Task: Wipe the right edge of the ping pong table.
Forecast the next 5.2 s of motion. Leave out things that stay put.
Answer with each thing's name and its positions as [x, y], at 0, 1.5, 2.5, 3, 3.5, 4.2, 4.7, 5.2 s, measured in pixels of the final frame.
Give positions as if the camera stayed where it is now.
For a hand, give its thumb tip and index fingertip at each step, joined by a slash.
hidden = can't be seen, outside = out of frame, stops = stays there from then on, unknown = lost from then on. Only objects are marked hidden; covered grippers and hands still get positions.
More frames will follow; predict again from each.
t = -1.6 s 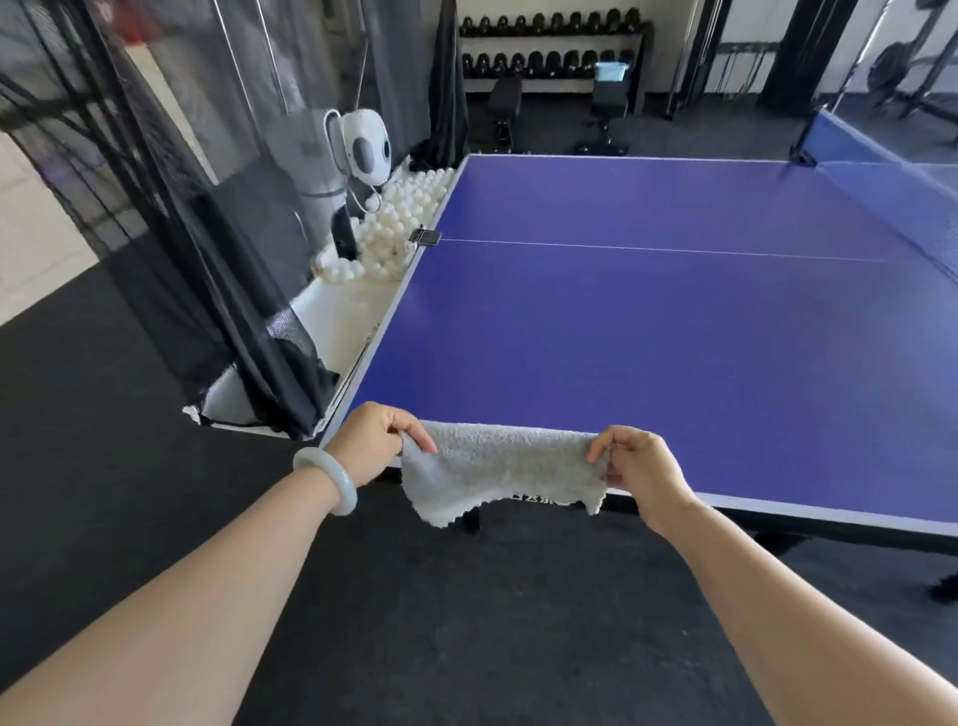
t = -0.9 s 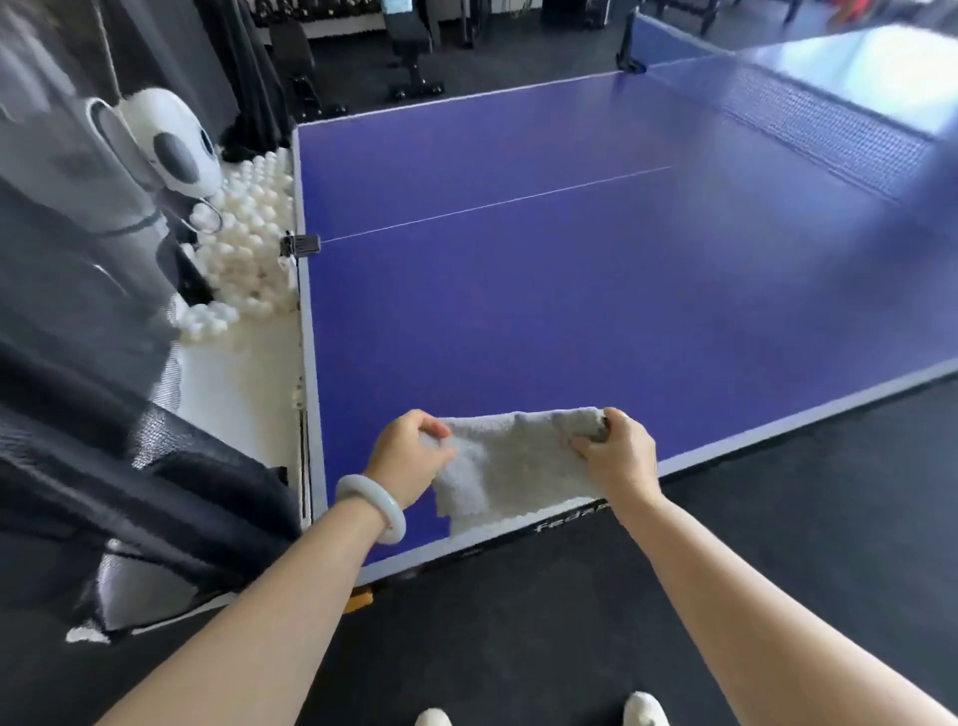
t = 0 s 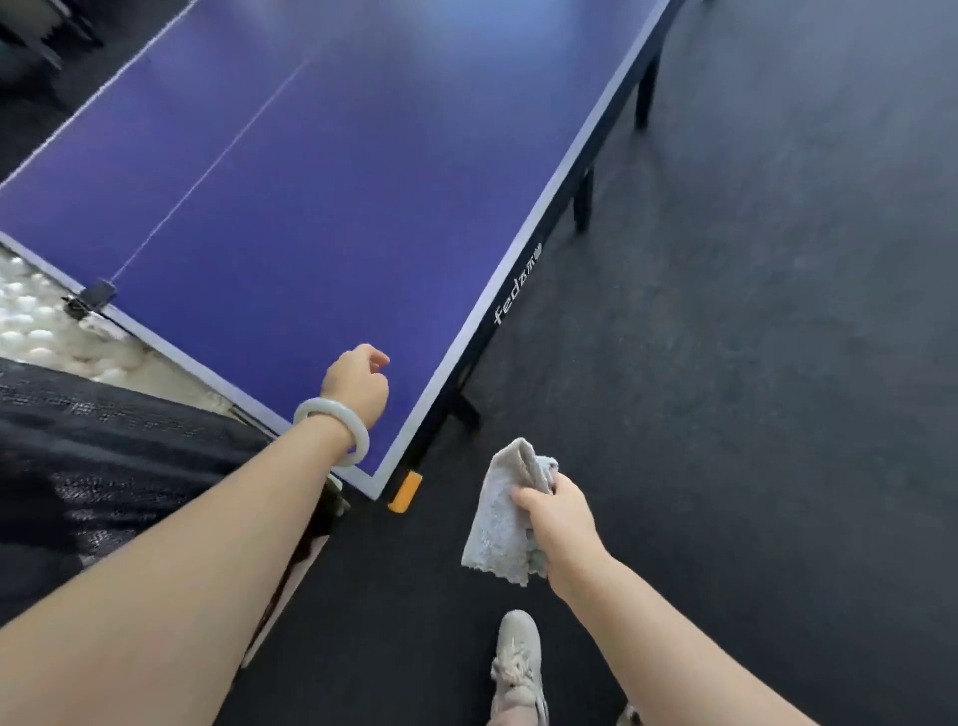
gray cleaning cloth: [506, 512] [427, 412] [509, 281] [529, 252] [537, 237] [526, 254] [539, 230] [552, 207]
left hand: [368, 374]/[384, 358] [411, 364]/[413, 338] [452, 284]/[458, 251] [451, 283]/[458, 249] [451, 284]/[457, 251] [451, 285]/[458, 253] stops
right hand: [521, 502]/[514, 487] [413, 416]/[454, 393] [495, 271]/[517, 279] [512, 240]/[525, 260] [519, 224]/[532, 244] [510, 244]/[525, 259] [524, 216]/[535, 234] [538, 187]/[547, 214]

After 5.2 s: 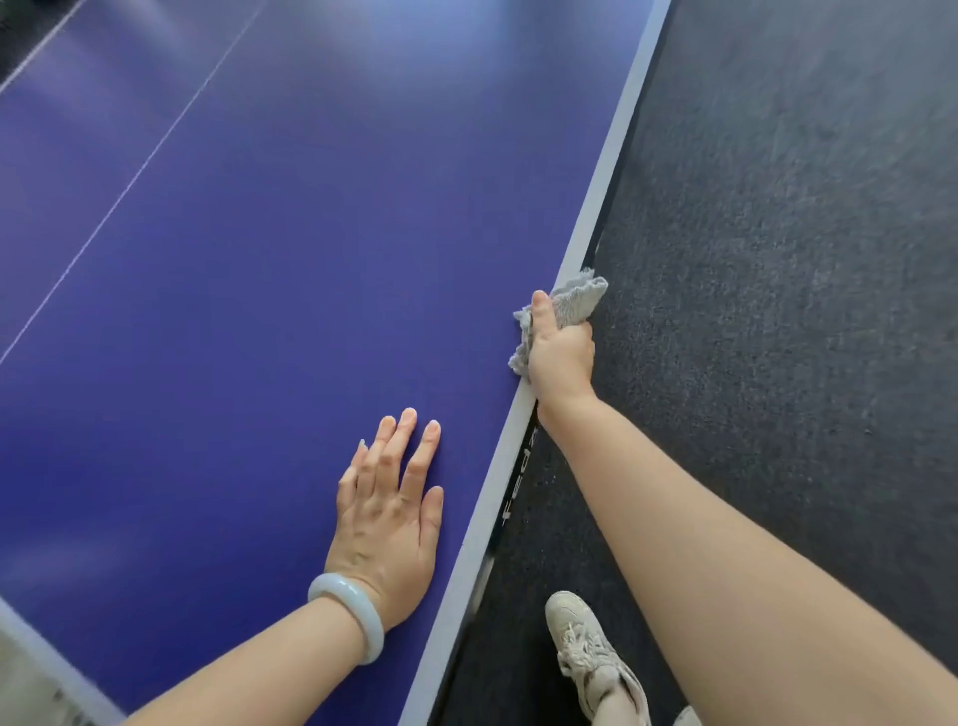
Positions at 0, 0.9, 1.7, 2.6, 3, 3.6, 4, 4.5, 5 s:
gray cleaning cloth: [558, 311] [593, 209] [564, 284] [612, 153] [607, 162] [624, 132] [638, 89] [647, 61] [651, 53]
left hand: [430, 487]/[428, 425] [535, 275]/[513, 204] [524, 275]/[513, 207] [527, 231]/[516, 187] [586, 113]/[571, 71] [582, 120]/[571, 65] stops
right hand: [537, 291]/[550, 315] [577, 186]/[589, 209] [544, 266]/[588, 256] [593, 130]/[611, 166] [595, 135]/[614, 158] [600, 122]/[643, 97] [629, 65]/[646, 75] [632, 42]/[639, 73] [638, 26]/[641, 70]

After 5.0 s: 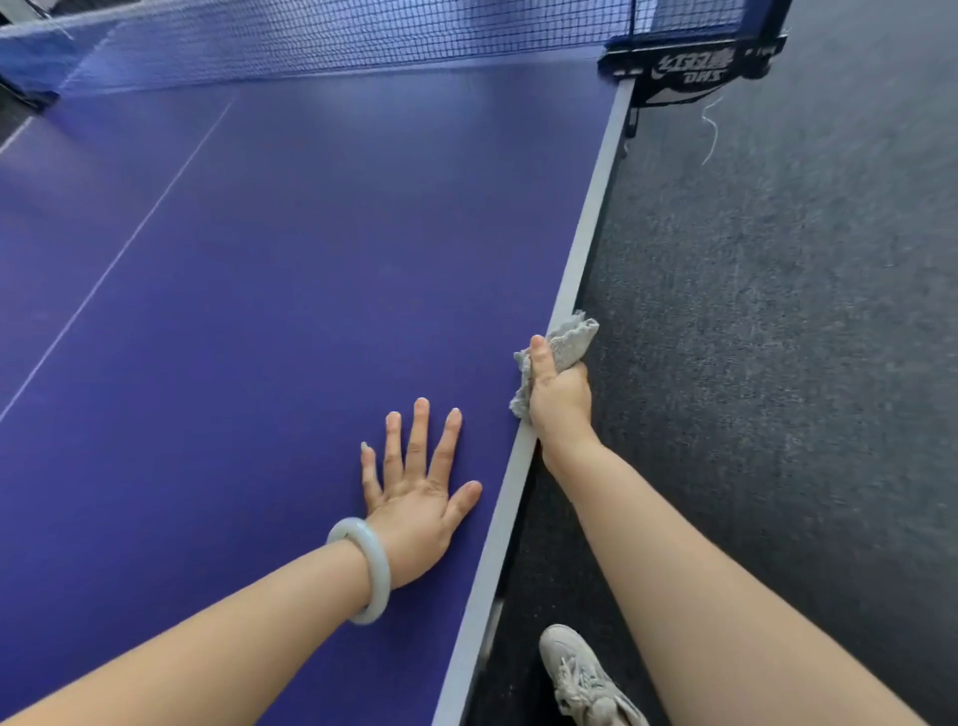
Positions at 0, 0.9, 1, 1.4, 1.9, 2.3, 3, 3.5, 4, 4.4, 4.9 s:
gray cleaning cloth: [555, 352] [588, 229] [591, 213] [582, 249] [571, 283] [588, 219] [597, 208] [596, 204] [598, 154] [605, 144] [601, 180]
left hand: [471, 478]/[448, 411] [530, 300]/[520, 238] [529, 300]/[522, 238] [536, 292]/[521, 236] [533, 297]/[521, 235] [537, 213]/[526, 169] [560, 203]/[534, 151] [561, 203]/[535, 151] [565, 196]/[539, 146] [568, 192]/[539, 147] [561, 204]/[538, 149]
right hand: [534, 336]/[549, 355] [573, 209]/[581, 233] [575, 195]/[583, 220] [563, 230]/[572, 249] [550, 262]/[563, 278] [572, 194]/[585, 229] [580, 182]/[588, 204] [580, 188]/[605, 191] [571, 160]/[629, 123] [586, 137]/[603, 158] [575, 163]/[592, 191]

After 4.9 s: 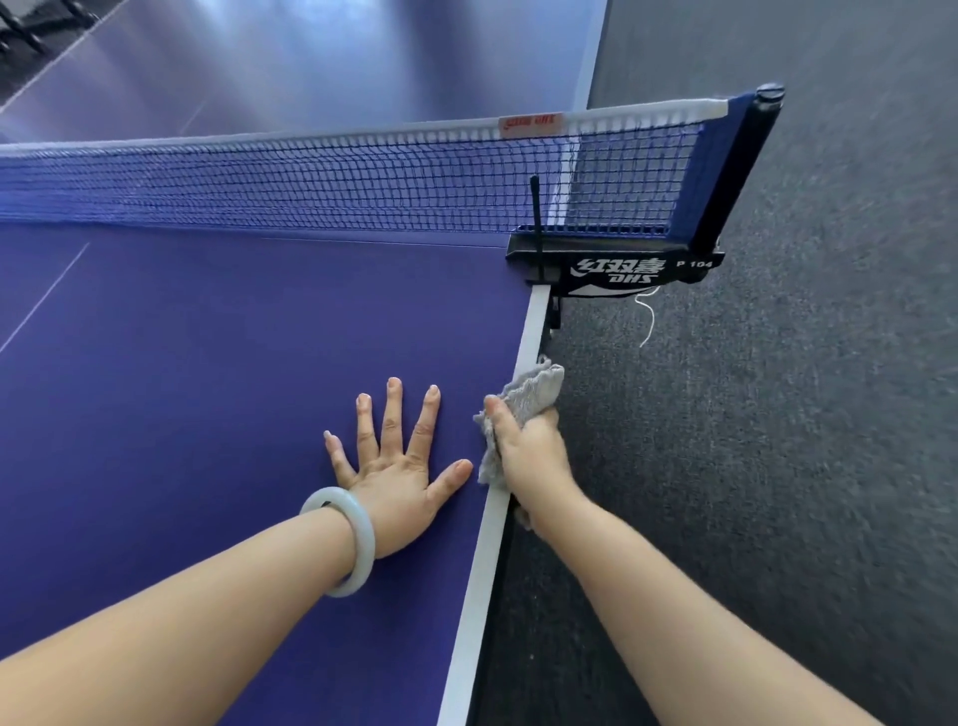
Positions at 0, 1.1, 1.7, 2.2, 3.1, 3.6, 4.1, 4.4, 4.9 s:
gray cleaning cloth: [519, 406] [498, 555] [485, 601] [471, 678] outside outside outside outside outside
left hand: [467, 458]/[432, 389] outside/[370, 653] outside/[381, 635] [388, 717]/[383, 629] outside/[370, 658] outside outside outside outside
right hand: [483, 397]/[512, 408] [460, 545]/[480, 539] [446, 600]/[455, 592] [424, 674]/[441, 661] outside outside outside outside outside

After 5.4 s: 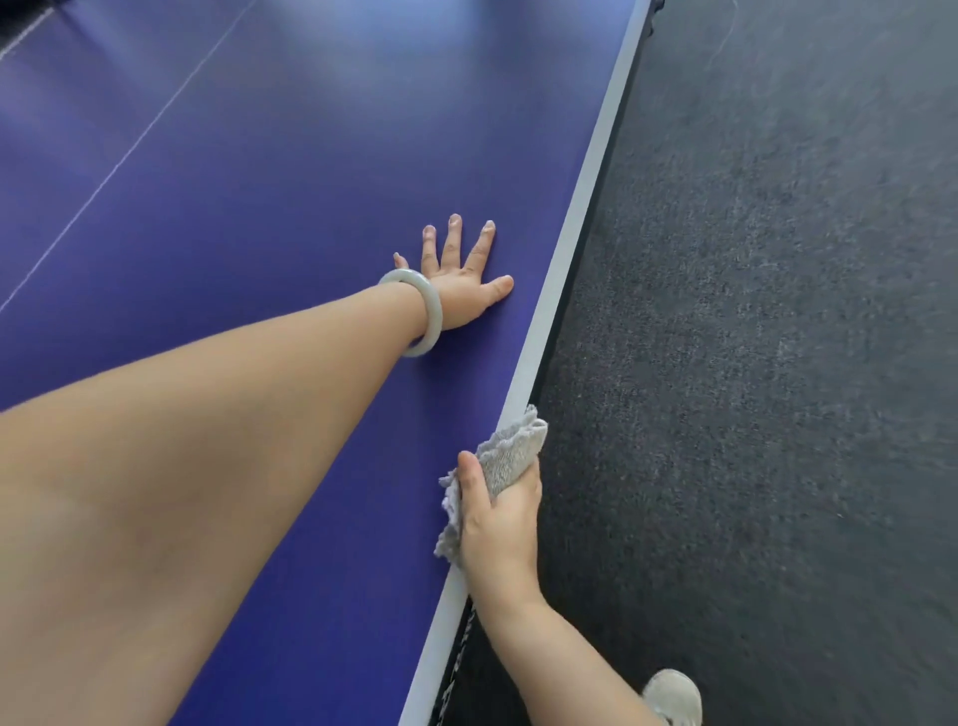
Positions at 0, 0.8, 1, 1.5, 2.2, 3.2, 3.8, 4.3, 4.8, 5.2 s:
gray cleaning cloth: [494, 469] [497, 484] [461, 596] [433, 696] [433, 693] outside outside outside [527, 358] outside
left hand: [505, 277]/[487, 224] [422, 546]/[422, 476] [424, 542]/[425, 470] [424, 541]/[429, 467] [421, 560]/[433, 486] [351, 712]/[363, 631] [354, 714]/[365, 634] [353, 650]/[374, 582] [408, 583]/[409, 524] [410, 592]/[417, 507]
right hand: [457, 454]/[495, 446] [462, 475]/[486, 456] [424, 582]/[466, 534] [399, 682]/[418, 649] [400, 690]/[430, 643] outside outside outside/[404, 716] [498, 366]/[524, 351] outside/[446, 700]

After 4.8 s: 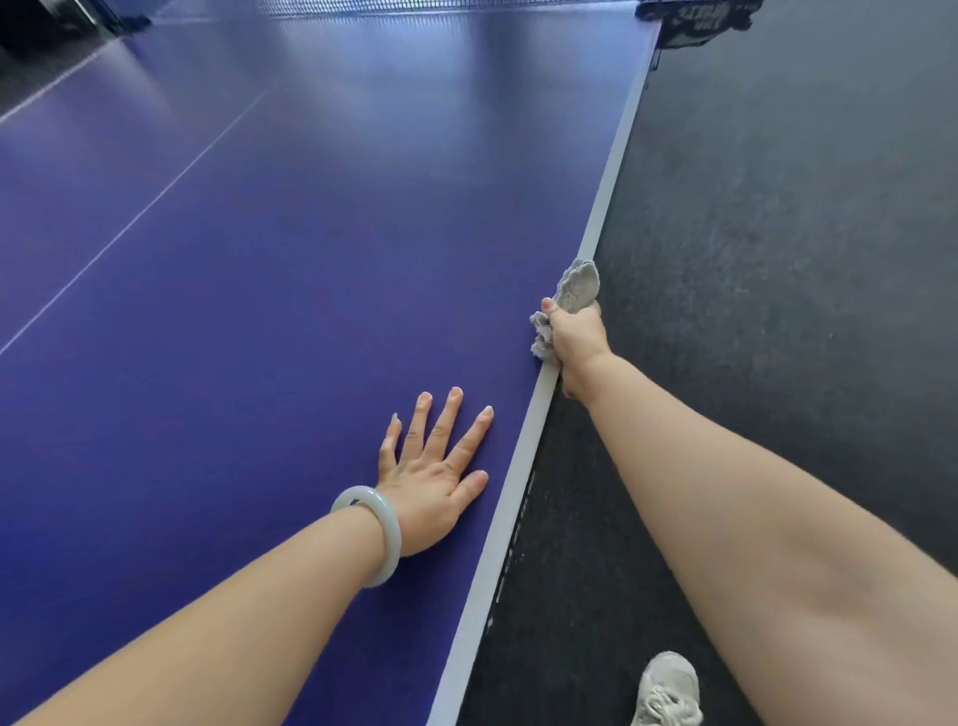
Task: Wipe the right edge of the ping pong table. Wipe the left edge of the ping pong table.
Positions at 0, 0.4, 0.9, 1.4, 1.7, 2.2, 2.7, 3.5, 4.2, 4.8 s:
gray cleaning cloth: [567, 301] [571, 555] outside [951, 87] outside outside outside outside [662, 15] [668, 10]
left hand: [476, 466]/[484, 409] [479, 470]/[486, 402] [941, 306]/outside outside outside outside outside outside outside outside
right hand: [546, 303]/[563, 299] [555, 532]/[531, 510] [910, 380]/[937, 364] [945, 153]/[915, 71] outside outside outside outside [672, 8]/[658, 26] [669, 8]/[661, 2]

